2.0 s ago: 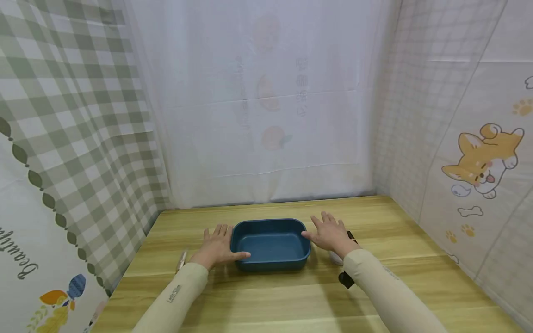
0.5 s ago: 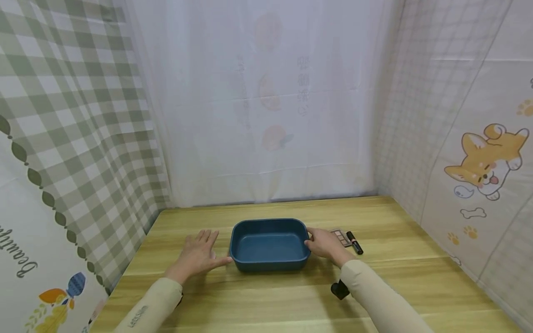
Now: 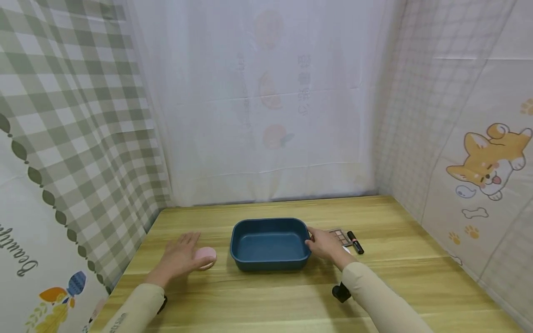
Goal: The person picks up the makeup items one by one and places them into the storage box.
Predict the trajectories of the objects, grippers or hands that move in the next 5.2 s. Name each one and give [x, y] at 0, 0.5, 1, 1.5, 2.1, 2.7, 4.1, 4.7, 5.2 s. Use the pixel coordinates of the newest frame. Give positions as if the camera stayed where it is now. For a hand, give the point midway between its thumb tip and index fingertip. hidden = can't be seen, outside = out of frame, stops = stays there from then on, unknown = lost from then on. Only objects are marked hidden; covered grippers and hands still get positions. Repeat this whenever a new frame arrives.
slim clear lip gloss tube: [182, 259] [182, 259] [182, 259] [182, 259] [182, 259] [183, 259] [181, 247] [186, 236] [204, 225]
left hand: [209, 247] [191, 254] [183, 255] [183, 255] [185, 264] [185, 265] [182, 257] [186, 244] [204, 232]

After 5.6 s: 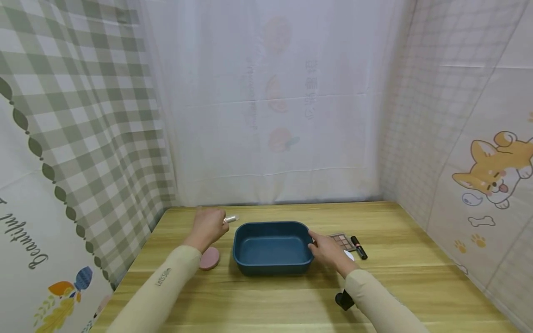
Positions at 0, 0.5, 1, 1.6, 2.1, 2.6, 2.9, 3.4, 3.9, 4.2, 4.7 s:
slim clear lip gloss tube: [227, 220] [244, 222] [260, 229] [268, 243] [273, 252] [275, 258] [276, 263] stops
left hand: [225, 227] [245, 228] [260, 235] [273, 247] [276, 256] [278, 263] [279, 264] [278, 257] [261, 247] [251, 241] [230, 235]

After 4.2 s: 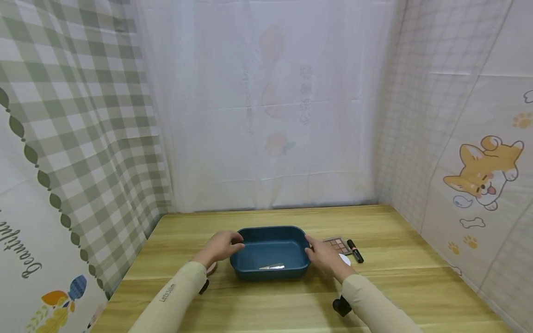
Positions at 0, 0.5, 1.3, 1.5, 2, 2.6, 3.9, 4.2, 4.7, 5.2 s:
round pink compact: [210, 267] [210, 267] [210, 267] [210, 267] [206, 263] [209, 261] [209, 251] [214, 243] [225, 236] [238, 236]
left hand: [248, 246] [227, 239] [209, 258] [208, 261] [209, 263] [211, 267] [212, 258] [219, 250] [231, 239] [244, 241]

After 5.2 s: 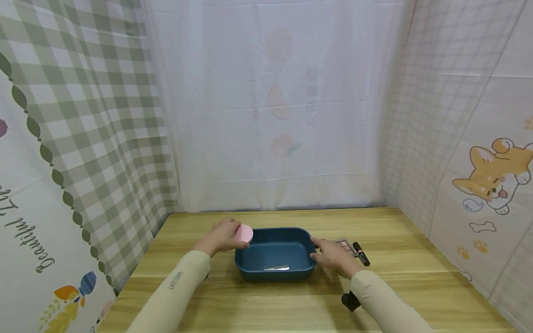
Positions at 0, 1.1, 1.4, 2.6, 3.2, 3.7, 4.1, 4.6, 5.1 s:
round pink compact: [242, 234] [255, 243] [255, 244] [256, 250] [257, 253] stops
left hand: [249, 241] [261, 249] [261, 250] [262, 255] [263, 254] [261, 252] [259, 250] [252, 251] [247, 256]

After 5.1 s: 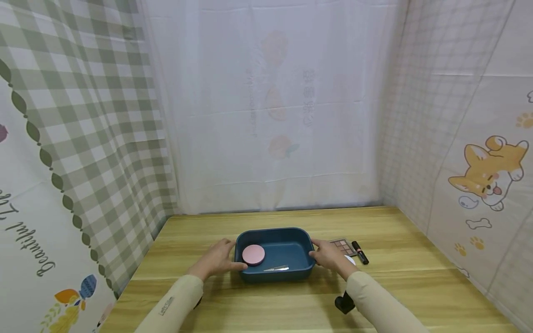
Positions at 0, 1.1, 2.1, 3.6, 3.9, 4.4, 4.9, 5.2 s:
right hand: [317, 248] [316, 247] [316, 247] [371, 245] [369, 248] [369, 252] [371, 259] [373, 257]

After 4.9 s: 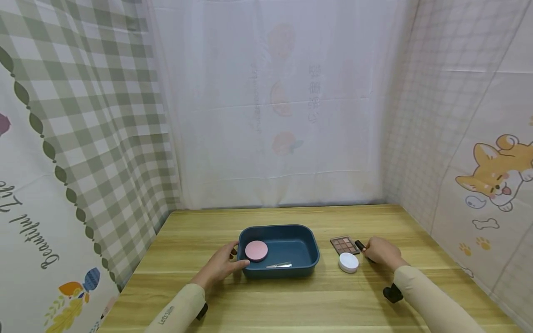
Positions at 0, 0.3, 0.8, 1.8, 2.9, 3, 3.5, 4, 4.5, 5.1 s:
black lipstick tube: [364, 250] [366, 248] [358, 237] [324, 231] [291, 246] [287, 247] [270, 254] [265, 257] [262, 260] [257, 264]
right hand: [375, 257] [376, 256] [367, 243] [331, 237] [298, 251] [294, 252] [279, 260] [273, 263] [269, 265] [264, 267]

